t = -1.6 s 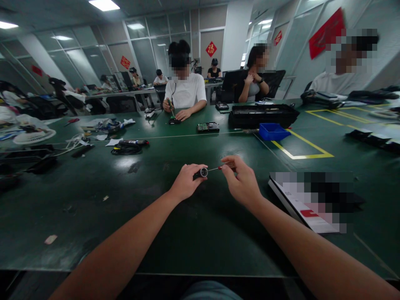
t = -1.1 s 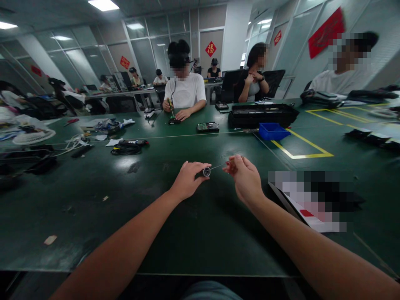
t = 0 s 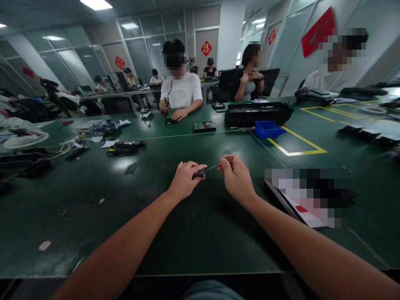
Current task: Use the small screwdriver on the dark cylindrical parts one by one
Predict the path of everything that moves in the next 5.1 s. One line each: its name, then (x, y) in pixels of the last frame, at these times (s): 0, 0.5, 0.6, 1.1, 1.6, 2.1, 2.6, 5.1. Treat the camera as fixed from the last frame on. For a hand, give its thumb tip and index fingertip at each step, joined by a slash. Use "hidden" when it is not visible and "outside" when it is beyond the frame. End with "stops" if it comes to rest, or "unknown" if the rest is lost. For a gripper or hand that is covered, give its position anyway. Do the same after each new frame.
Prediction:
dark cylindrical part with silver rim: (199, 173) (200, 172) (199, 172) (200, 172) (202, 173) (193, 165) (191, 169) hidden
left hand: (202, 177)/(206, 166) (203, 176)/(206, 164) (203, 176)/(206, 165) (203, 176)/(207, 165) (204, 178)/(207, 167) (199, 168)/(198, 159) (203, 169)/(201, 172) unknown

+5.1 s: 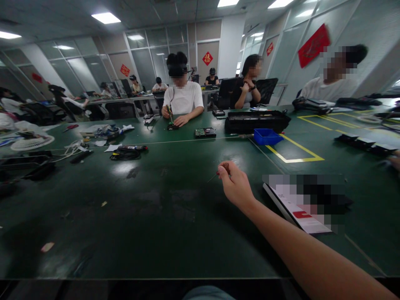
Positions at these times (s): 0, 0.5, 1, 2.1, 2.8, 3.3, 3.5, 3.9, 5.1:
dark cylindrical part with silver rim: hidden hidden (136, 161) (199, 178) stops
right hand: (220, 167)/(218, 171) (220, 167)/(217, 171) (219, 168)/(217, 171) (222, 165)/(220, 168) (216, 167)/(223, 177) (217, 169)/(215, 171) (220, 167)/(216, 168) (223, 165)/(219, 164) (225, 162)/(221, 165)

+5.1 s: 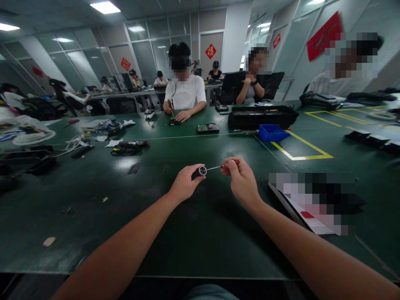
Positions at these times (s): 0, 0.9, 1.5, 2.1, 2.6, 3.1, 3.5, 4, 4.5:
dark cylindrical part with silver rim: (201, 172) (200, 173) (201, 171) (201, 173) (205, 180) (194, 163) (197, 170) hidden hidden
left hand: (204, 177)/(204, 165) (203, 177)/(205, 167) (204, 175)/(206, 164) (204, 177)/(207, 167) (206, 184)/(211, 174) (199, 168)/(198, 158) (205, 170)/(204, 169) (212, 188)/(213, 184) (209, 187)/(210, 184)
right hand: (230, 159)/(225, 162) (222, 164)/(218, 167) (229, 159)/(226, 162) (230, 159)/(227, 163) (224, 164)/(222, 166) (226, 162)/(225, 164) (225, 163)/(223, 164) stops

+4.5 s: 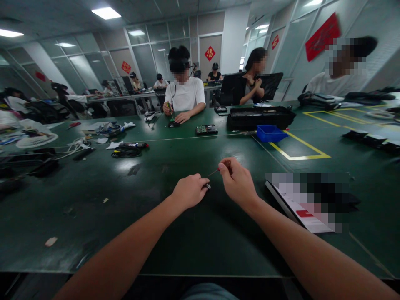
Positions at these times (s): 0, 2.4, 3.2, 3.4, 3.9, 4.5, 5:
dark cylindrical part with silver rim: hidden hidden hidden hidden (123, 161) (203, 175) (201, 176)
right hand: (221, 164)/(219, 166) (217, 167)/(215, 169) (216, 168)/(215, 170) (216, 168)/(215, 170) (217, 168)/(215, 170) (215, 170)/(213, 168) (224, 163)/(222, 165)

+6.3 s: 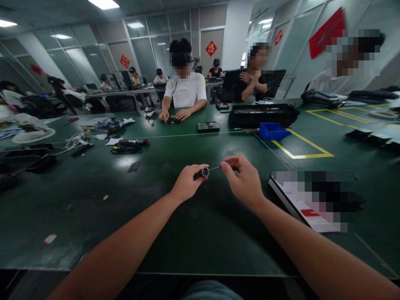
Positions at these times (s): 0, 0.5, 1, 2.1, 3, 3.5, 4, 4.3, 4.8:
right hand: (222, 163)/(224, 166) (227, 162)/(221, 163) (234, 155)/(229, 160) (219, 164)/(227, 173) (217, 166)/(224, 173) (221, 167)/(218, 167) (226, 162)/(219, 166) (228, 159)/(225, 160) (235, 156)/(230, 161)

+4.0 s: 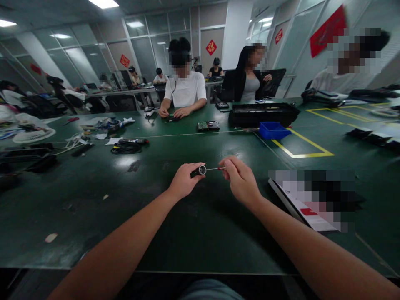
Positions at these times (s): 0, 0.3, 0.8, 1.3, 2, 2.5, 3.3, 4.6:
small red-handled screwdriver: (220, 168) (222, 164) (227, 163) (221, 165) (221, 168) (228, 165) (223, 165) (228, 156)
left hand: (203, 175)/(206, 164) (205, 176)/(207, 165) (205, 176)/(207, 165) (205, 176)/(207, 165) (205, 176)/(206, 165) (205, 176)/(208, 166) (206, 178)/(208, 167) (216, 171)/(218, 170)
right hand: (226, 161)/(219, 165) (228, 158)/(225, 159) (234, 155)/(230, 160) (222, 160)/(225, 168) (226, 161)/(221, 163) (235, 154)/(231, 161) (228, 159)/(225, 162) (233, 158)/(229, 152)

